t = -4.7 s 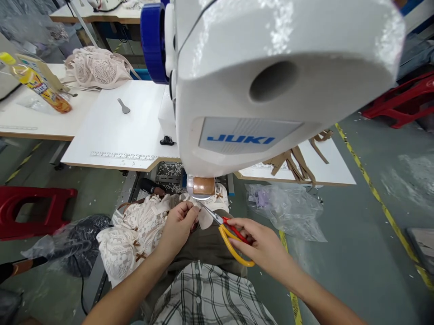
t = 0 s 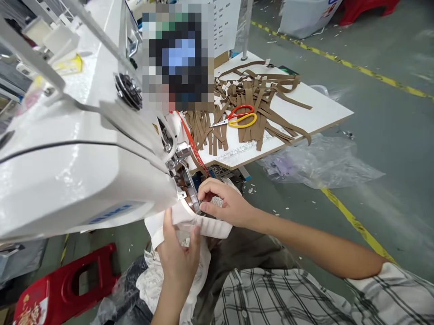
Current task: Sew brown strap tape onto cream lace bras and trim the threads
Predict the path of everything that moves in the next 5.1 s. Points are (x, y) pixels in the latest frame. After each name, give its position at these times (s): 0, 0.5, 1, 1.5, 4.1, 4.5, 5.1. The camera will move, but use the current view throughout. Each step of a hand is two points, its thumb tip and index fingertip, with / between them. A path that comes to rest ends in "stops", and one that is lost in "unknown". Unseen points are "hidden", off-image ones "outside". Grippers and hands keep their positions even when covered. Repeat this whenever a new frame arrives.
cream lace bra: (191, 221) (193, 221) (225, 219) (223, 221) (232, 214) (229, 195) (221, 199)
cream lace bra: (152, 280) (152, 280) (152, 280) (152, 280) (152, 280) (152, 280) (154, 315)
left hand: (193, 224)/(168, 207) (199, 231)/(170, 211) (224, 260)/(222, 240) (220, 251)/(228, 256) (151, 242)/(156, 238) (167, 227)/(169, 220) outside
right hand: (199, 206)/(201, 202) (202, 214)/(202, 204) (228, 220)/(229, 226) (237, 238)/(238, 245) (309, 184)/(312, 185) (286, 179)/(293, 178) (191, 303)/(181, 280)

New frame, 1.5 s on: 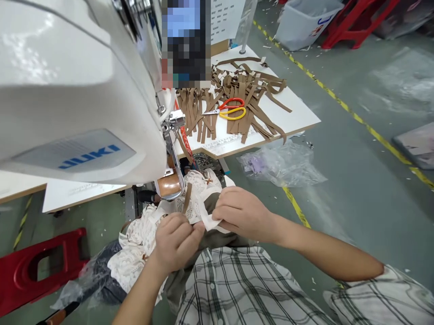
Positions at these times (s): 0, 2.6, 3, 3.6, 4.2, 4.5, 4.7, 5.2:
cream lace bra: (202, 203) (210, 199) (209, 183) (202, 185) stops
cream lace bra: (138, 248) (138, 248) (138, 248) (124, 287) outside (271, 282) (238, 247) (219, 219)
left hand: (198, 226)/(205, 229) (128, 221)/(133, 219) (146, 208)/(149, 202) (135, 318)/outside outside/(147, 314) (241, 250)/(243, 261) (231, 234)/(229, 243) (170, 216)/(166, 217)
right hand: (215, 214)/(215, 220) (279, 173)/(281, 175) (260, 170)/(266, 171) (164, 275)/(156, 256) outside (281, 266)/(247, 236) (241, 192)/(234, 196) (300, 140)/(299, 150)

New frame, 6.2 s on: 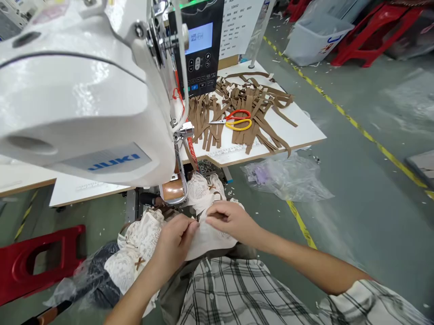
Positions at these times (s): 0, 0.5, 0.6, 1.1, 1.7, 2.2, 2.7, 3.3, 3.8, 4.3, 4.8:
cream lace bra: (210, 235) (227, 238) (244, 216) (229, 235) (204, 233) (202, 231) (201, 232) (192, 213) (181, 212) (188, 210) (195, 203)
left hand: (194, 224)/(199, 228) (196, 240)/(200, 241) (196, 237)/(201, 237) (200, 215)/(198, 220) (187, 217)/(192, 217) (190, 223)/(193, 222) (192, 219)/(194, 222) (162, 208)/(173, 196) (156, 204)/(172, 194) (164, 209)/(173, 192) (165, 204)/(172, 188)
right hand: (207, 217)/(209, 221) (204, 254)/(204, 251) (205, 252)/(206, 249) (202, 223)/(198, 227) (199, 213)/(196, 218) (199, 217)/(203, 226) (200, 222)/(201, 229) (180, 188)/(190, 188) (185, 195)/(174, 189) (187, 191)/(178, 180) (180, 180)/(167, 175)

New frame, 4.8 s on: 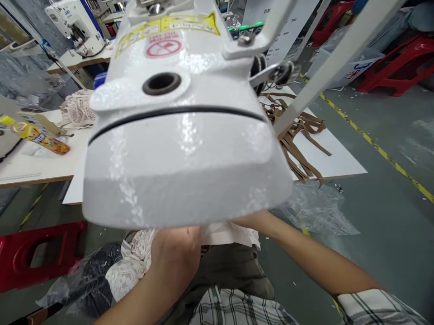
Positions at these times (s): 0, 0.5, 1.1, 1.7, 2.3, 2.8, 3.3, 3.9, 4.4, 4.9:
red and yellow scissors: (268, 141) (268, 141) (268, 141) (268, 141) hidden hidden hidden (264, 150) (225, 262) (223, 264)
cream lace bra: (227, 235) (250, 240) (226, 231) (216, 231) (182, 278) (212, 249) (223, 245) (229, 249) (213, 257) (209, 253)
left hand: (188, 226)/(197, 209) (186, 227)/(195, 206) (188, 224)/(195, 209) (183, 225)/(185, 222) (162, 255)/(157, 271) (179, 237)/(184, 243) (189, 235)/(193, 240) (195, 238)/(198, 248) (191, 239)/(195, 245) (187, 234)/(189, 247)
right hand: (207, 201)/(193, 194) (205, 200)/(193, 196) (209, 200)/(195, 187) (216, 208)/(214, 209) (169, 230)/(166, 229) (190, 243)/(187, 237) (193, 239)/(188, 239) (263, 149)/(261, 142) (227, 267)/(221, 249) (227, 268)/(219, 247)

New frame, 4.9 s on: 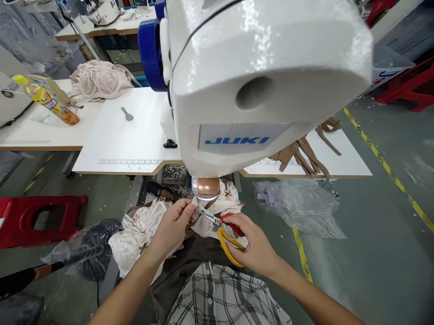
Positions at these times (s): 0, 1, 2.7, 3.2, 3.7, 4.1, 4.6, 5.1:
red and yellow scissors: (226, 232) (224, 226) hidden hidden hidden hidden (274, 129) (274, 129)
cream lace bra: (214, 221) (211, 217) (231, 197) (231, 196) (229, 198) (220, 200) (220, 200) (236, 209)
left hand: (195, 203)/(195, 215) (193, 201)/(194, 211) (205, 190)/(205, 185) (205, 189)/(205, 183) (204, 189)/(204, 186) (200, 188)/(201, 185) (196, 189)/(195, 183) (253, 276)/(248, 235)

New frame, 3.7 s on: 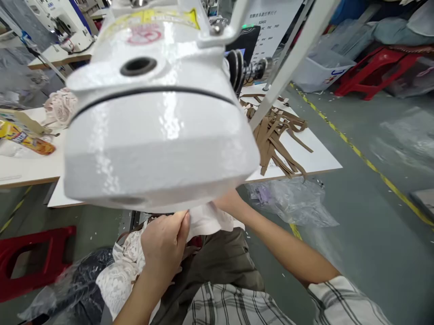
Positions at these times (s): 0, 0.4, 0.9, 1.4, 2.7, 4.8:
cream lace bra: (212, 220) (208, 218) (209, 217) (221, 229) (192, 244) (209, 238)
left hand: (185, 215)/(186, 210) (181, 215)/(183, 210) (177, 217)/(177, 209) (244, 312)/(231, 266) (101, 210)/(110, 212) unknown
right hand: (197, 182)/(193, 174) (222, 197)/(222, 191) (233, 206)/(232, 210) (243, 256)/(250, 262) (239, 229)/(236, 234) (211, 220)/(210, 224)

